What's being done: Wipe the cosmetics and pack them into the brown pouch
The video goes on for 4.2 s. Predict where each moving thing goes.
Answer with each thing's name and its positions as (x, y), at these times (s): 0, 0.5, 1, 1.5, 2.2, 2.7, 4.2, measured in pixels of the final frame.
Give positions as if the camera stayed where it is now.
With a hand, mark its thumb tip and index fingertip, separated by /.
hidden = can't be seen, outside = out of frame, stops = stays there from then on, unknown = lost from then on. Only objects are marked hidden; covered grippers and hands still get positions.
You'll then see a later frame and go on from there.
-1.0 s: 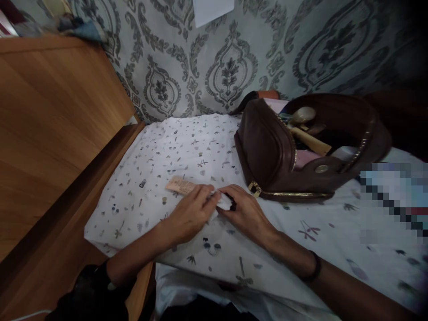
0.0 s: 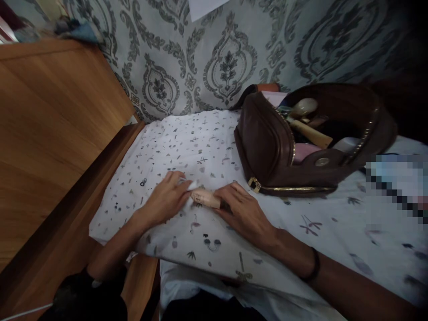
peach cosmetic tube: (201, 196) (193, 195) (182, 188) (200, 192) (206, 181) (226, 164) (217, 168)
white wipe: (190, 187) (166, 182) (219, 199) (177, 179) (185, 153) (220, 178) (209, 217)
left hand: (190, 193)/(192, 184) (168, 175)/(161, 185) (216, 207)/(217, 192) (179, 184)/(178, 181) (182, 142)/(184, 139) (210, 181)/(220, 162) (217, 203)/(208, 210)
right hand: (215, 203)/(213, 203) (215, 204)/(209, 196) (219, 205)/(214, 182) (219, 193)/(211, 193) (222, 191)/(215, 196) (233, 181)/(226, 180) (220, 215)/(216, 189)

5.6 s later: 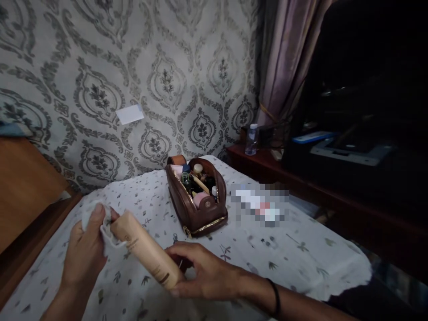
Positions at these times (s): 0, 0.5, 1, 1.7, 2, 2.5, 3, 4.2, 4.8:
peach cosmetic tube: (146, 249) (205, 175) (197, 177) (193, 178) (194, 179) (199, 184) (205, 186) stops
white wipe: (104, 227) (134, 231) (137, 240) (137, 237) (137, 238) (134, 247) (141, 233) stops
pale pink cosmetic tube: (177, 169) (177, 169) (177, 169) (177, 169) (177, 169) (177, 169) (177, 169) (187, 180) (187, 176)
left hand: (102, 203)/(111, 218) (141, 215)/(141, 231) (141, 224)/(141, 239) (143, 226)/(144, 238) (143, 226)/(143, 239) (139, 229)/(134, 221) (141, 234)/(141, 229) stops
right hand: (167, 304)/(159, 272) (205, 188)/(205, 189) (199, 179)/(198, 178) (201, 194)/(203, 189) (203, 191)/(202, 189) (192, 171)/(193, 173) (180, 155)/(181, 156) (188, 165)/(185, 166) (194, 186)/(190, 189)

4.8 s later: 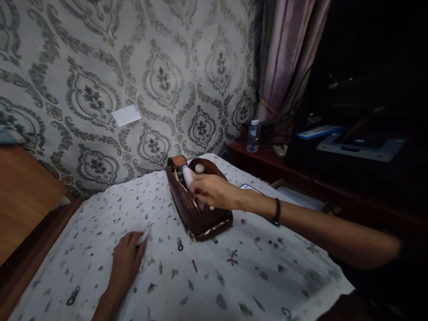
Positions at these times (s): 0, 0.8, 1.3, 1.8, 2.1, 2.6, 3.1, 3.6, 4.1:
pale pink cosmetic tube: (189, 178) (186, 185) (187, 187) (187, 189) (187, 189) (197, 158) (194, 186) stops
cream tube with white cap: hidden hidden hidden hidden hidden hidden hidden (181, 179) (196, 154)
left hand: (143, 241)/(144, 235) (147, 239)/(145, 232) (146, 239)/(144, 232) (144, 240)/(144, 232) (143, 240)/(144, 232) (145, 237)/(142, 226) (162, 203)/(161, 195) (166, 175)/(175, 170) (169, 178)/(176, 172)
right hand: (196, 190)/(192, 193) (184, 178)/(185, 181) (180, 191)/(178, 182) unknown

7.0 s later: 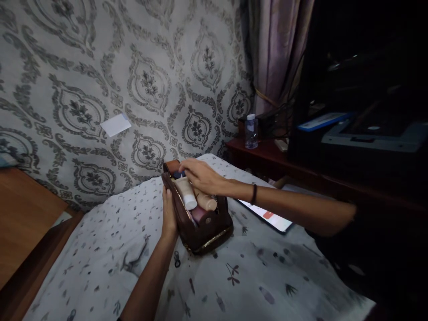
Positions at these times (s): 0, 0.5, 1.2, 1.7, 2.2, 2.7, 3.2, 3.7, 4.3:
right hand: (187, 171)/(178, 174) (192, 162)/(186, 177) (185, 189)/(190, 176) (192, 206)/(187, 182) (189, 209)/(185, 181) (186, 207)/(181, 187) (185, 206)/(181, 189) (184, 206)/(181, 188) (185, 206)/(181, 192)

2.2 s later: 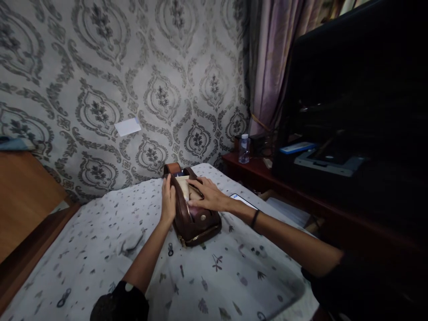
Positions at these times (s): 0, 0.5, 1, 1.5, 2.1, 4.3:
left hand: (172, 185)/(172, 175) (178, 177)/(181, 179) (180, 173)/(178, 171) (181, 169)/(180, 166) (179, 161)/(175, 166) (174, 160)/(175, 161)
right hand: (188, 205)/(186, 182) (185, 203)/(182, 186) (184, 202)/(181, 188) (184, 202)/(182, 187) (184, 202)/(181, 190) (178, 212)/(176, 188)

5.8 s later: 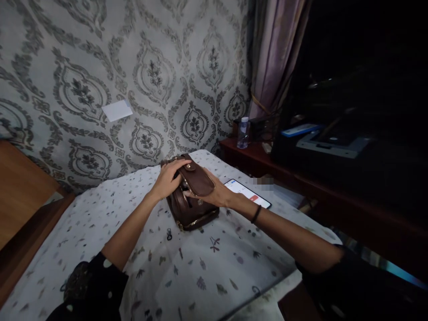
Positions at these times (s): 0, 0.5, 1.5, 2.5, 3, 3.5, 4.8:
left hand: (181, 174)/(193, 162) (186, 169)/(190, 160) (190, 197)/(196, 183) (170, 167)/(172, 160) unknown
right hand: (185, 194)/(186, 165) (195, 199)/(195, 177) (205, 201)/(205, 176) (198, 192)/(199, 173) (195, 193)/(197, 175) stops

